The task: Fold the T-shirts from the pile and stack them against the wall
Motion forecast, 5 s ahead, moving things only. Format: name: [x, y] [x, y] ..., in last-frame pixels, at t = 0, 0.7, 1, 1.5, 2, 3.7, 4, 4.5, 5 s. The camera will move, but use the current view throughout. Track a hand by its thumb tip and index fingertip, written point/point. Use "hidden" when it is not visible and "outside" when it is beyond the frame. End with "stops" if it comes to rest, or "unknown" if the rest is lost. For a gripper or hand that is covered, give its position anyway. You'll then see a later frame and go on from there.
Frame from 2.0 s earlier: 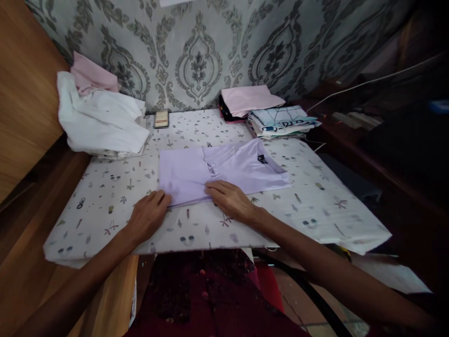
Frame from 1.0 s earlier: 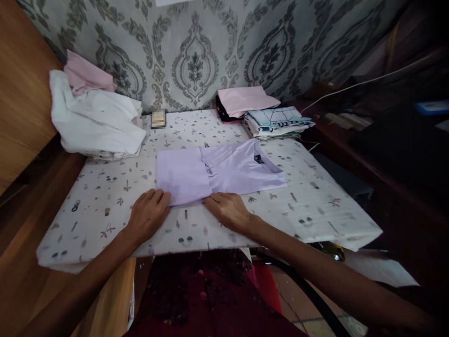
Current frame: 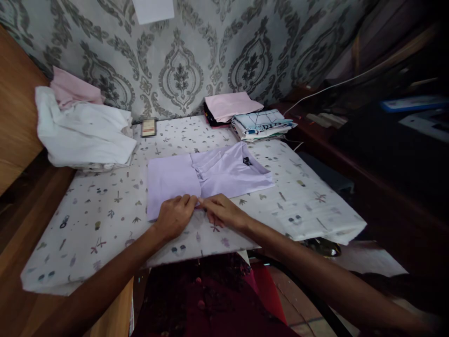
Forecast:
lavender T-shirt: [206, 176] [206, 173] [206, 171] [205, 173] [207, 174] [230, 169] [231, 168] [235, 168] [242, 168]
left hand: [190, 203]/[192, 204] [188, 200]/[186, 205] [190, 200]/[188, 206] [187, 205]/[190, 208] [160, 215]/[165, 218] [239, 159]/[231, 148] [255, 155]/[245, 146] [264, 161]/[254, 152] [269, 175]/[264, 164]
right hand: [196, 199]/[202, 216] [190, 191]/[188, 187] [191, 187]/[186, 182] [197, 184]/[192, 182] [187, 196]/[185, 194] [249, 145]/[229, 141] [266, 138]/[241, 134] [279, 139]/[254, 137] [252, 144]/[244, 143]

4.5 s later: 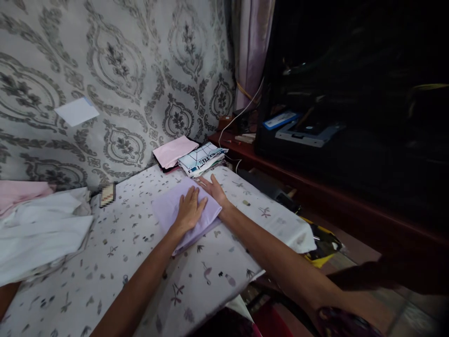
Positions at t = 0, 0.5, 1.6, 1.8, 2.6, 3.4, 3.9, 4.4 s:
lavender T-shirt: [187, 212] [187, 212] [183, 208] [182, 209] [172, 229] [168, 240] [172, 241] [176, 244]
left hand: [204, 198]/[198, 189] [211, 210]/[208, 199] [157, 192]/[157, 195] [158, 192]/[158, 195] [154, 243]/[152, 237] [148, 292]/[152, 295] [148, 292]/[152, 293] [157, 271]/[152, 284]
right hand: [211, 173]/[194, 176] [187, 188]/[182, 188] [156, 247]/[159, 216] [155, 247]/[158, 219] [196, 213]/[194, 197] [151, 219]/[150, 211] [154, 213]/[152, 208] [174, 203]/[176, 198]

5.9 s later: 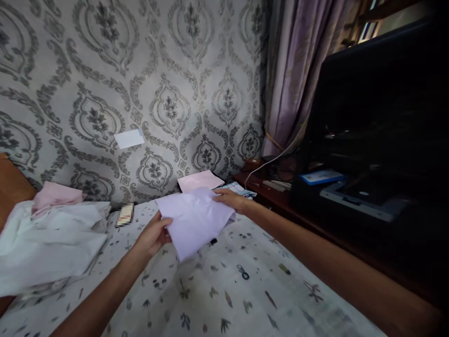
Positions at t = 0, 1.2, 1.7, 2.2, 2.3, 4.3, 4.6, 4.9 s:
lavender T-shirt: [196, 219] [201, 183] [198, 184] stops
white FILA T-shirt: [51, 245] [51, 245] [51, 245] [46, 239] [48, 240] [114, 239] [106, 197] [145, 253]
left hand: [175, 221]/[172, 210] [184, 188]/[181, 182] [114, 238]/[117, 229] [76, 243]/[75, 249] [79, 244]/[76, 253] outside outside outside
right hand: [210, 200]/[208, 198] [196, 182]/[196, 175] unknown

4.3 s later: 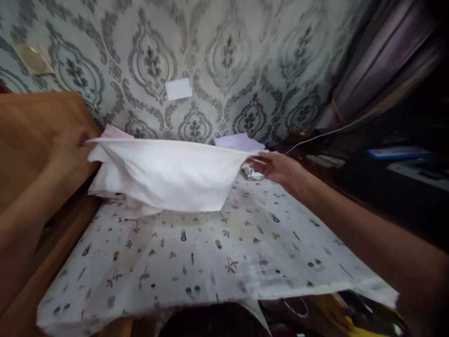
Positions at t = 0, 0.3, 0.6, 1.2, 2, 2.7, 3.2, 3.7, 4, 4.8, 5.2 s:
white FILA T-shirt: [175, 175] [177, 138] [200, 189] [198, 205] [200, 205] [213, 240] [216, 238] [210, 234] [213, 232] [212, 226] [211, 225]
left hand: [95, 143]/[93, 145] [65, 115]/[59, 116] [116, 206]/[117, 203] [131, 226]/[130, 227] [154, 204]/[161, 198] [117, 308]/[135, 288] [182, 226]/[182, 212] [147, 205]/[146, 201] [146, 182]/[146, 182] [149, 183]/[145, 179] [143, 195]/[143, 184]
right hand: [255, 150]/[260, 150] [277, 122]/[287, 124] [265, 195]/[271, 199] [263, 203]/[266, 209] [269, 211]/[264, 210] [317, 257]/[308, 264] [261, 231]/[253, 222] [238, 187]/[236, 185] [230, 171]/[222, 168] [157, 208]/[153, 205] [149, 207]/[143, 205]

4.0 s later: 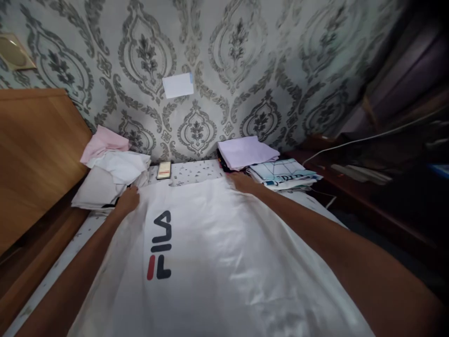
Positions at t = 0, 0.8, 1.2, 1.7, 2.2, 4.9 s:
white FILA T-shirt: [214, 255] [209, 247] [206, 248] [208, 251] [208, 248] [223, 277]
left hand: [137, 194]/[138, 192] [141, 194]/[137, 189] [131, 210]/[134, 194] [108, 220]/[118, 202] [109, 225]/[109, 216] [220, 230]/[211, 209]
right hand: [236, 182]/[226, 177] [146, 228]/[142, 223] [137, 225]/[131, 221] [131, 230]/[127, 222] [116, 236]/[112, 229] [395, 329]/[400, 327]

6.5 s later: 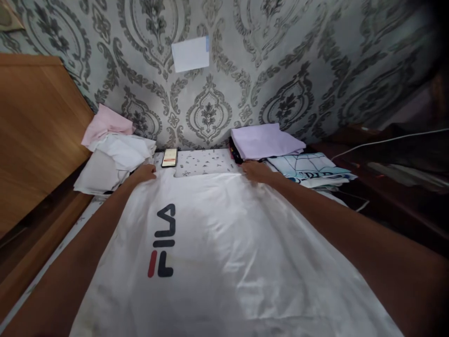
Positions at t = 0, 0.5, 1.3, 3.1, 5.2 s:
white FILA T-shirt: [219, 249] [218, 278] [221, 289] [213, 274] [203, 268]
left hand: [154, 176]/[154, 174] [134, 230]/[141, 230] [119, 266]/[129, 262] [112, 208]/[109, 212] [112, 227]/[116, 221]
right hand: [250, 172]/[244, 172] [273, 201]/[269, 204] [300, 222]/[288, 219] [279, 199]/[269, 193] [130, 292]/[119, 282]

